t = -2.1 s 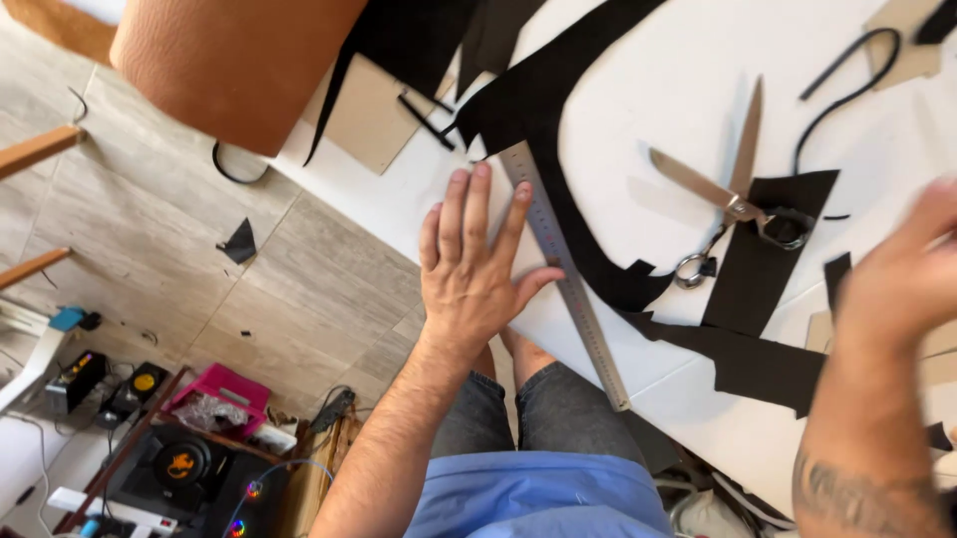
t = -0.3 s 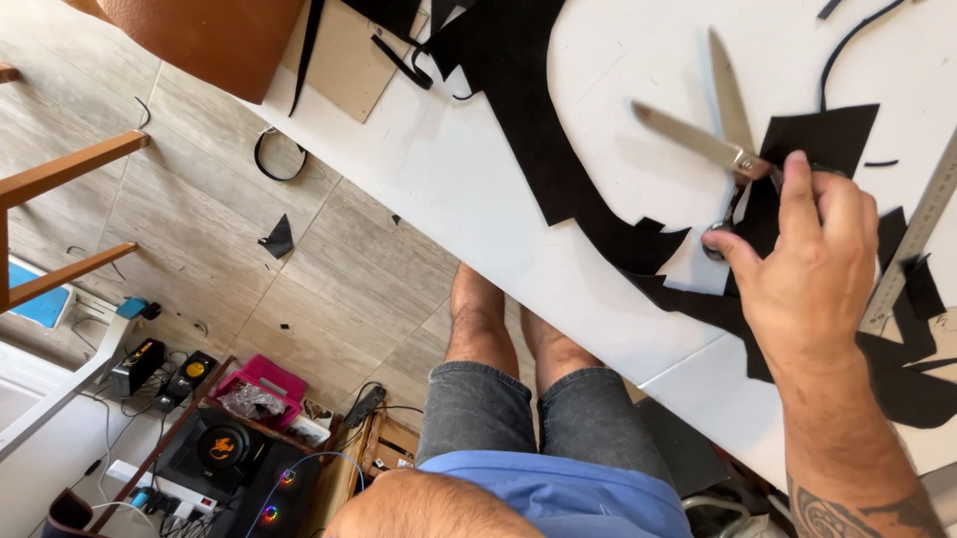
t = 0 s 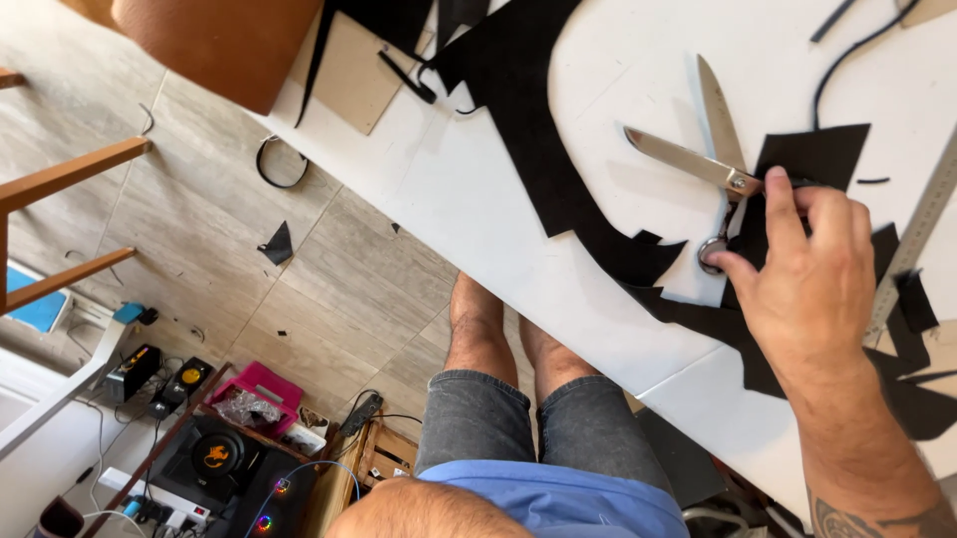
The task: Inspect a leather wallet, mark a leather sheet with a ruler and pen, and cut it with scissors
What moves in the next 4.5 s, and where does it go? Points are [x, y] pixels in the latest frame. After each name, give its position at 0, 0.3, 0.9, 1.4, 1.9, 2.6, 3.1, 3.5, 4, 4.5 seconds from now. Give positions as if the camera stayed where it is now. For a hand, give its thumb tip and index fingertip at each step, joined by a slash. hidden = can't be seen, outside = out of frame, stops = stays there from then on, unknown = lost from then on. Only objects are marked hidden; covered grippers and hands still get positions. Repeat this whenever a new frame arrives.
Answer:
large metal scissors: [737, 181] [746, 174] [679, 348] [624, 315] [618, 285] [621, 282] [628, 290] [621, 275] [625, 272] [626, 280]
curved black leather sheet: [519, 108] [519, 108] [519, 108] [533, 120] [541, 128] [550, 134] [552, 135] stops
right hand: [719, 256]/[781, 167] [758, 240]/[782, 169] [695, 440]/[666, 365] [607, 374]/[616, 343] [601, 329]/[611, 319] [606, 327]/[610, 302] [620, 331]/[619, 315] [613, 316]/[608, 294] [618, 312]/[613, 292] [622, 322]/[618, 308]

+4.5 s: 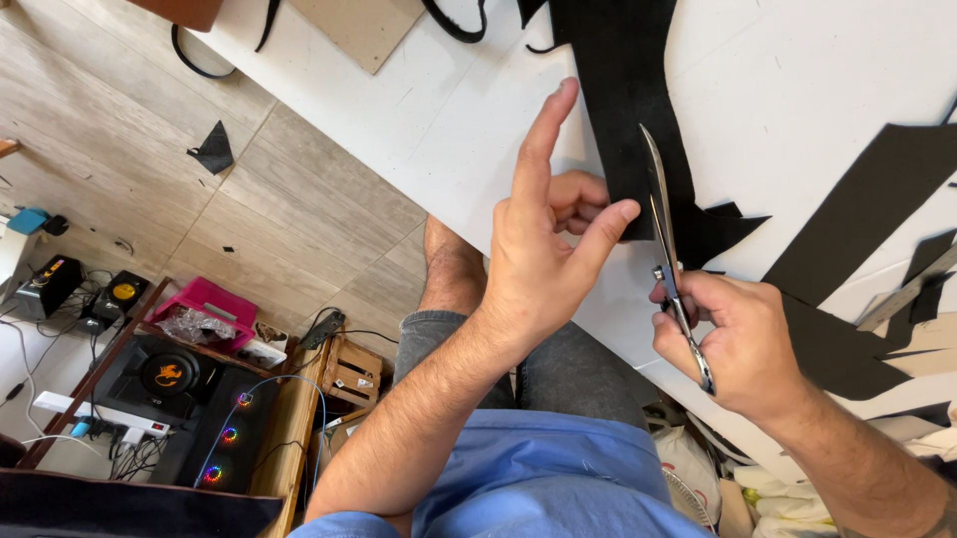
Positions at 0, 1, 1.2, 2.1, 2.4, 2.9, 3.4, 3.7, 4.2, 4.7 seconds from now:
curved black leather sheet: [628, 90] [621, 103] [621, 103] [613, 107] [614, 102] [610, 113] [606, 115] [601, 115] [591, 118] [577, 114]
left hand: [630, 206]/[560, 90] [625, 195]/[551, 85] [620, 190]/[549, 85] [618, 195]/[542, 90] [620, 195]/[540, 84] [611, 193]/[522, 98] [611, 200]/[527, 104] [612, 199]/[524, 104] [586, 164]/[484, 74] [582, 169]/[480, 86]
right hand: [660, 321]/[657, 304] [662, 316]/[657, 294] [661, 315]/[658, 299] [662, 305]/[676, 302] [665, 315]/[663, 304] [657, 316]/[666, 306] [660, 307]/[668, 304] [664, 314]/[674, 316] [653, 306]/[666, 302] [644, 312]/[657, 305]

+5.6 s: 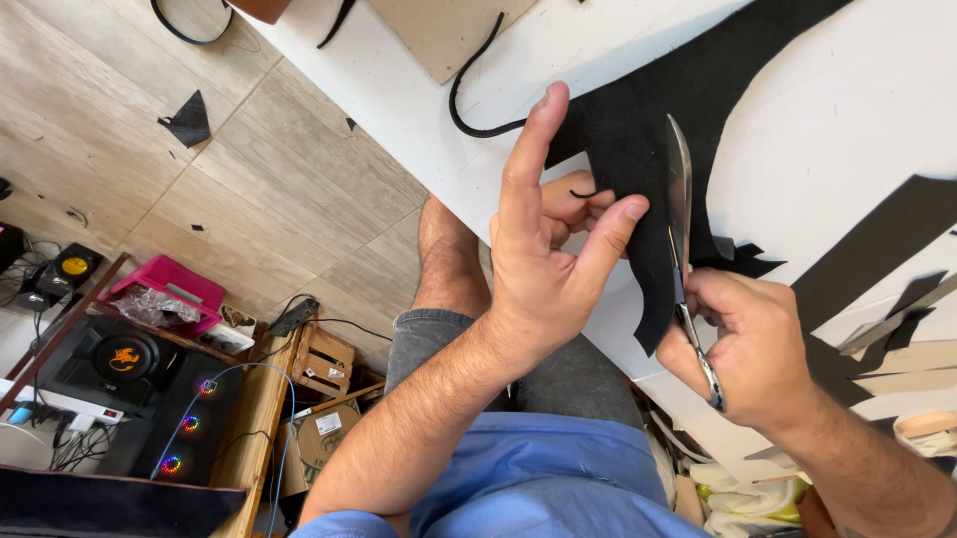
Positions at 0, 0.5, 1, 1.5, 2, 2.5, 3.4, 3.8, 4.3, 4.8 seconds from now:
large metal scissors: [679, 285] [674, 287] [675, 275] [676, 283] [679, 359] [722, 330] [671, 292] [664, 290] [673, 293] [661, 284]
curved black leather sheet: [646, 146] [642, 149] [646, 162] [664, 174] [731, 163] [657, 184] [661, 199] [657, 205] [659, 210] [637, 201]
left hand: [637, 203]/[551, 105] [635, 204]/[547, 104] [638, 219]/[552, 121] [652, 231]/[518, 140] [654, 223]/[652, 217] [604, 216]/[601, 227] [584, 254]/[574, 273] [582, 258]/[570, 284] [580, 254]/[565, 280] [574, 258]/[560, 283]
right hand: [668, 320]/[685, 316] [656, 318]/[674, 319] [665, 316]/[690, 319] [658, 318]/[676, 317] [667, 400]/[661, 382] [738, 371]/[743, 364] [692, 340]/[689, 306] [684, 338]/[679, 298] [693, 327]/[689, 303] [680, 333]/[673, 300]

